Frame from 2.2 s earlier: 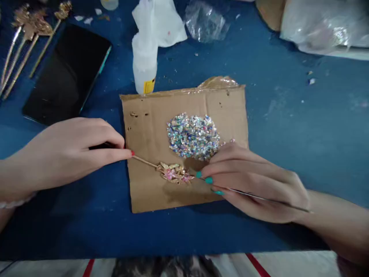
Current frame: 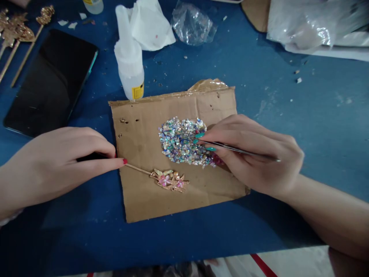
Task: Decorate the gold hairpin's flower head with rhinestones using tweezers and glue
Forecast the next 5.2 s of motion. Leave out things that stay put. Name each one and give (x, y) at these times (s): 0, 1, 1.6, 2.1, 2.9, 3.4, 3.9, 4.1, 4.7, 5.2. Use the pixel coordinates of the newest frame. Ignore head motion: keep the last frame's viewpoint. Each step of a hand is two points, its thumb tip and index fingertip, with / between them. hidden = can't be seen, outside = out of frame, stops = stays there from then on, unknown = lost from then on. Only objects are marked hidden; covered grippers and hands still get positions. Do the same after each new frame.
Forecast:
metal tweezers: (235, 150) (243, 168) (242, 168) (241, 169) (241, 181) (232, 193) (233, 185) (233, 185) (237, 178) (249, 168)
right hand: (204, 147)/(198, 147) (215, 162)/(205, 165) (215, 163)/(207, 166) (213, 162)/(205, 163) (216, 172)/(205, 172) (217, 186)/(202, 181) (211, 177)/(204, 175) (208, 179)/(203, 177) (212, 172)/(205, 171) (213, 161)/(208, 160)

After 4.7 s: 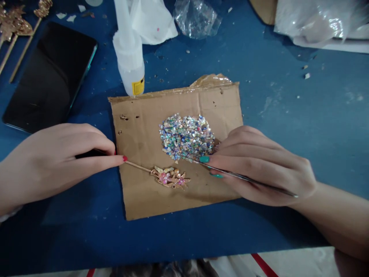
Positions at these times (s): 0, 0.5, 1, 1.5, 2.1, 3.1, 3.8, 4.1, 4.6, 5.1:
metal tweezers: (239, 176) (252, 166) (241, 137) (244, 132) (250, 131) (254, 173) (245, 133) (252, 135) (254, 120) (257, 124)
right hand: (214, 170)/(206, 170) (215, 159)/(210, 158) (209, 136)/(202, 136) (211, 132)/(204, 132) (214, 130)/(207, 133) (219, 173)/(212, 174) (209, 136)/(203, 134) (213, 141)/(206, 140) (220, 121)/(216, 122) (227, 125)/(225, 124)

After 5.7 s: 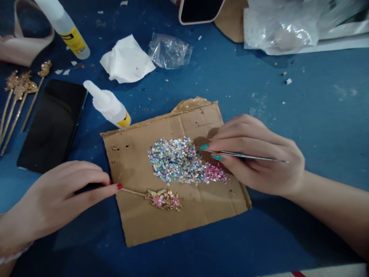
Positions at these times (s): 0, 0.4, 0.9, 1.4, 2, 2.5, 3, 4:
metal tweezers: (241, 155) (249, 195) (238, 212) (239, 212) (241, 211) (240, 208) (234, 209) (234, 207)
right hand: (216, 149)/(208, 155) (217, 188)/(208, 187) (212, 198)/(201, 199) (211, 198)/(203, 198) (212, 196)/(205, 200) (213, 197)/(204, 201) (207, 198)/(199, 198) (209, 200)/(198, 199)

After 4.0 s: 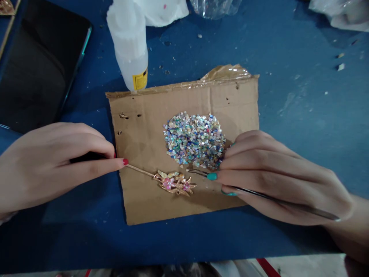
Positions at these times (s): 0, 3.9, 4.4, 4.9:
metal tweezers: (262, 195) hidden (257, 225) (252, 203)
left hand: (116, 165)/(110, 158) (115, 171)/(108, 156) (121, 167)/(111, 155) (105, 160)/(124, 160)

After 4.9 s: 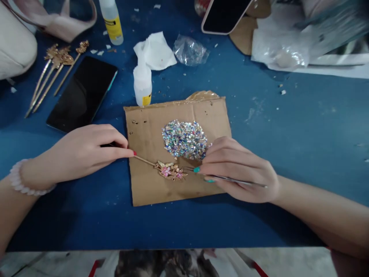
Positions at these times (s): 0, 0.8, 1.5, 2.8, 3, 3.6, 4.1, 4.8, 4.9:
metal tweezers: (225, 178) (227, 136) (212, 138) (209, 143) (211, 144) (213, 145) (217, 145) (220, 147) (220, 146)
gold hairpin with pink flowers: (161, 167) (155, 152) (156, 157) (163, 164) (163, 164) (164, 163) (161, 167) stops
left hand: (121, 152)/(133, 156) (128, 146)/(130, 136) (133, 160)/(122, 154) (136, 166)/(124, 158) (137, 166)/(124, 157) (139, 166)/(123, 156) (136, 171)/(121, 160) stops
right hand: (209, 175)/(198, 174) (213, 138)/(202, 134) (197, 143)/(193, 126) (200, 144)/(186, 145) (200, 144)/(187, 145) (198, 144)/(186, 146) (201, 146)/(189, 148) (201, 148)/(192, 153) (200, 146)/(191, 151)

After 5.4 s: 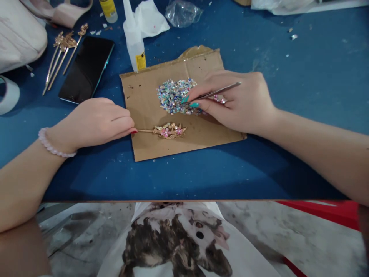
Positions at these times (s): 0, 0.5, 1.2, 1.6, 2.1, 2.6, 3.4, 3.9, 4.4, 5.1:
metal tweezers: (211, 94) (212, 93) (218, 109) (215, 103) (214, 104) (214, 103) (215, 102) (217, 100) (216, 121) (213, 125)
left hand: (135, 130)/(125, 128) (135, 132)/(124, 128) (134, 138)/(118, 132) (134, 137)/(124, 131) (134, 136)/(121, 132) stops
right hand: (193, 99)/(185, 106) (192, 99)/(184, 106) (197, 117)/(191, 121) (195, 110)/(189, 116) (195, 110)/(191, 117) (194, 111)/(188, 116) (194, 111)/(188, 115) (196, 110)/(190, 114) (190, 129)/(186, 137) (189, 131)/(186, 137)

